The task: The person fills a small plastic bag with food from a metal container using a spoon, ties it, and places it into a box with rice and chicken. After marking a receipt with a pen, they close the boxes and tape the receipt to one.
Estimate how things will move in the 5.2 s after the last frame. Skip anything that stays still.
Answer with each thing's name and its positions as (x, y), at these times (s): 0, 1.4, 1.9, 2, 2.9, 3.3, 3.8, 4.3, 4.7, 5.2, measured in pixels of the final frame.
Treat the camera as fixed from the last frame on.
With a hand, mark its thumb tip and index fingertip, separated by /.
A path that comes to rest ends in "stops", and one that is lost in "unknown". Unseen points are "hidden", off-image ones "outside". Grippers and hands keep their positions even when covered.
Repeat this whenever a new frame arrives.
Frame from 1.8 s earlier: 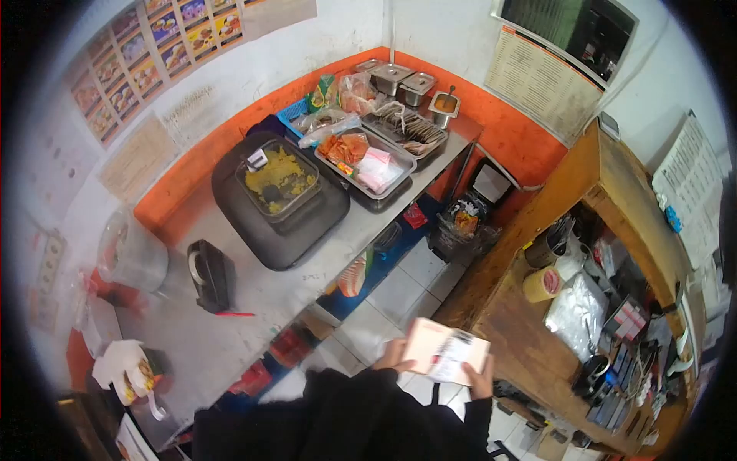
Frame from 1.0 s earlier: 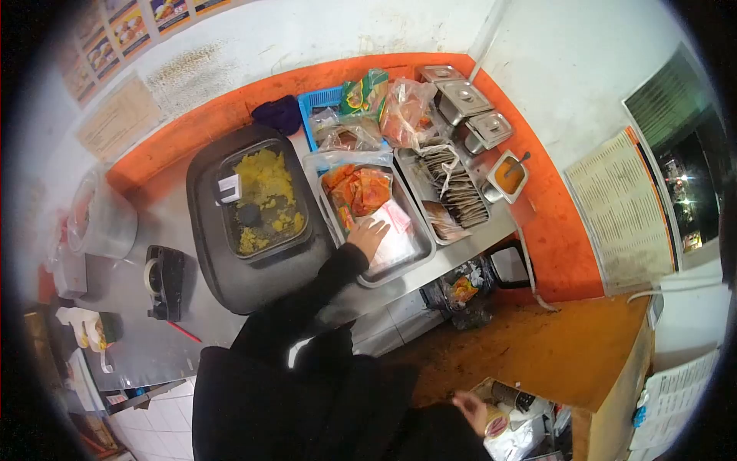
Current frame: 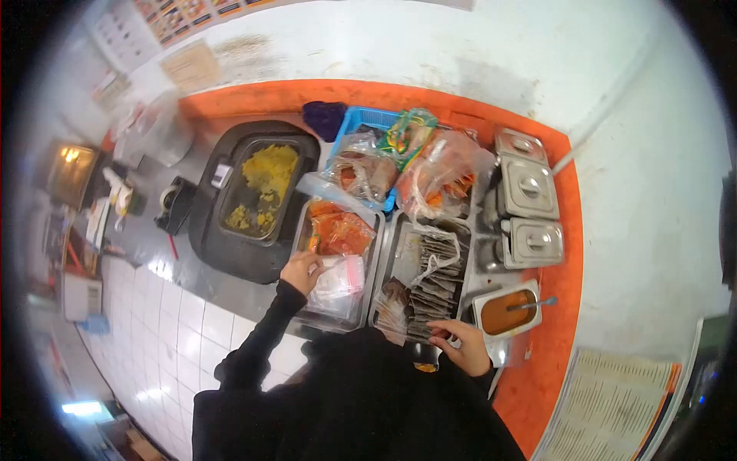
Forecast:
small clear zip bag: (327, 272) (363, 279) (372, 297) (374, 295) (398, 306) (387, 313) (442, 291) (360, 259) (351, 260) (325, 261)
left hand: (322, 265)/(316, 261) (349, 291)/(350, 287) (370, 298)/(367, 298) (373, 294)/(371, 293) (390, 299)/(388, 293) (387, 295)/(387, 295) (426, 290)/(444, 271) (380, 257)/(363, 229) (367, 256)/(353, 230) (338, 260)/(325, 237)
right hand: (434, 337)/(433, 318) (351, 297)/(359, 288) (374, 295)/(378, 297) (372, 298)/(377, 299) (406, 290)/(403, 285) (394, 316)/(402, 301) (438, 293)/(448, 284) (542, 240)/(540, 235) (544, 246)/(541, 240) (544, 253)/(539, 246)

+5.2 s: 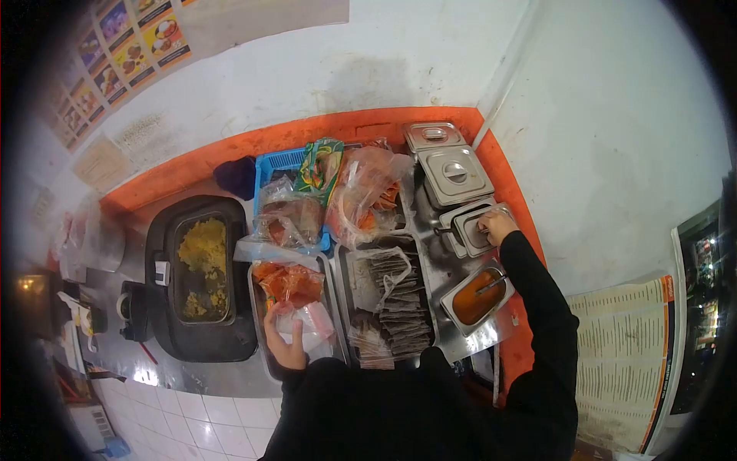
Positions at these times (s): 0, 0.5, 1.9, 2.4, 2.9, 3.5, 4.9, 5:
small clear zip bag: (287, 326) (283, 325) (287, 312) (288, 307) (285, 311) (286, 317) stops
small steel pan lid: (481, 228) (494, 252) (475, 299) stops
black serving spoon: hidden hidden (480, 219) (477, 229) (471, 229) (480, 227) (464, 230) (470, 229)
left hand: (297, 320)/(277, 304) (293, 319)/(274, 303) (297, 311)/(277, 295) (299, 305)/(281, 291) (296, 310)/(276, 294) (297, 314)/(277, 298) (303, 313)/(282, 296) (303, 315)/(283, 298)
right hand: (491, 228)/(484, 225) (501, 256)/(493, 251) (495, 208)/(496, 211) (486, 233)/(486, 231) (486, 239)/(486, 234) (495, 235)/(495, 235) (474, 233)/(474, 230) (479, 232)/(480, 229)

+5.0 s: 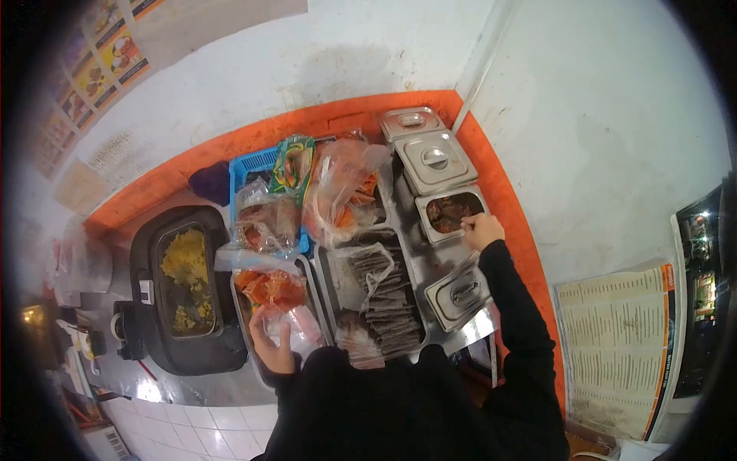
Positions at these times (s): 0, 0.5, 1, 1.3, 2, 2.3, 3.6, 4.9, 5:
small clear zip bag: (274, 326) (271, 332) (274, 324) (338, 246) (326, 241) (331, 242) (484, 170) (485, 158) (478, 158)
black serving spoon: (454, 219) (464, 222) (456, 220) (486, 221) (454, 222) (477, 223) (544, 167) (547, 159) (548, 157)
left hand: (285, 324)/(263, 308) (279, 326)/(256, 310) (290, 320)/(260, 302) (363, 250)/(333, 216) (350, 243)/(322, 216) (351, 241)/(323, 215) (492, 185)/(487, 153) (490, 176)/(485, 141) (479, 174)/(479, 145)
right hand: (463, 222)/(464, 218) (478, 229)/(474, 228) (472, 231)/(472, 225) (499, 231)/(498, 227) (469, 229)/(471, 224) (487, 236)/(488, 231) (566, 177)/(569, 173) (564, 167)/(569, 168) (566, 164)/(570, 163)

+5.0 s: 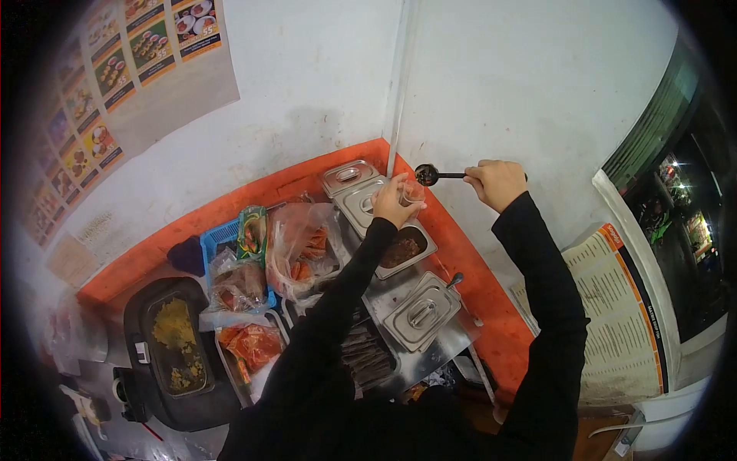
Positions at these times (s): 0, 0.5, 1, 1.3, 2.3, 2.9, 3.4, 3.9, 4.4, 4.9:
small clear zip bag: (410, 194) (406, 189) (401, 186) (378, 193) (371, 227) (370, 254) (360, 260) (324, 288) (262, 350) (267, 352)
black serving spoon: (447, 175) (438, 176) (434, 172) (437, 187) (423, 244) stops
left hand: (414, 207)/(407, 182) (418, 198)/(401, 171) (415, 197)/(392, 165) (392, 201)/(371, 171) (356, 203)/(354, 200) (361, 228)/(357, 220) (356, 238)/(346, 233) (319, 272)/(312, 271) (252, 343)/(250, 343) (258, 350)/(254, 347)
right hand: (469, 175)/(474, 173) (466, 178)/(468, 175) (469, 182)/(465, 177) (455, 197)/(456, 197) (392, 207)/(390, 202) (385, 227)/(384, 222) (379, 234)/(382, 232) (406, 277)/(404, 265) (428, 311)/(437, 293) (416, 311)/(417, 306)

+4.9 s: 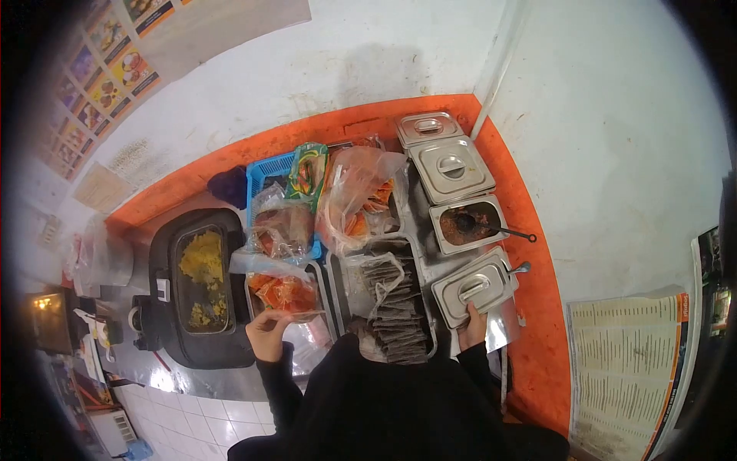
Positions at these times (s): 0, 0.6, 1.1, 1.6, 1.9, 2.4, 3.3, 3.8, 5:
small clear zip bag: (299, 320) (274, 348) (325, 390) (251, 390) (245, 354) (270, 320) (267, 327) (260, 330) (260, 331)
small steel pan lid: (427, 126) (427, 126) (427, 126) (427, 126) (427, 126) (428, 124) (441, 106) (467, 223) (465, 220)
left hand: (290, 316)/(286, 312) (265, 346)/(260, 347) (306, 391)/(302, 391) (242, 388)/(239, 389) (233, 357)/(233, 360) (258, 316)/(256, 322) (251, 324)/(250, 330) (244, 332)/(246, 338) (243, 333)/(243, 340)
right hand: (470, 299)/(472, 292) (473, 310)/(479, 304) (341, 380)/(337, 373) (339, 314)/(337, 300) (436, 140)/(429, 135) (437, 123)/(432, 117) (452, 112)/(449, 103) (477, 221)/(474, 211) (448, 134)/(455, 136)

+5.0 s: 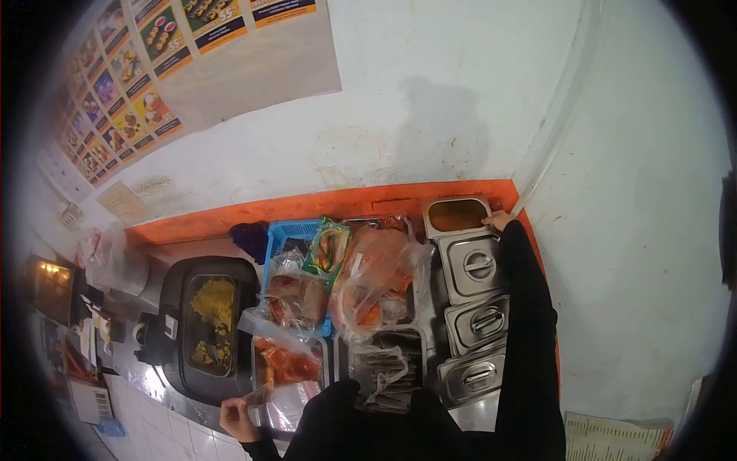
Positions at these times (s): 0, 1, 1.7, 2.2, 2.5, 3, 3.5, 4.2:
small clear zip bag: (258, 398) (274, 394) (246, 425) outside (145, 451) (111, 380) (102, 329) hidden
left hand: (241, 397)/(240, 401) (256, 391)/(255, 395) (233, 423)/(235, 427) (165, 460)/(167, 460) (148, 457)/(144, 447) (125, 417)/(123, 413) (134, 430)/(132, 427) (129, 384)/(129, 373)
right hand: (480, 219)/(486, 221) (487, 213)/(483, 210) (477, 217)/(492, 206) (174, 460)/(169, 454) (138, 443)/(140, 444) (107, 371)/(108, 370) (100, 328)/(96, 319) (200, 452)/(202, 453)

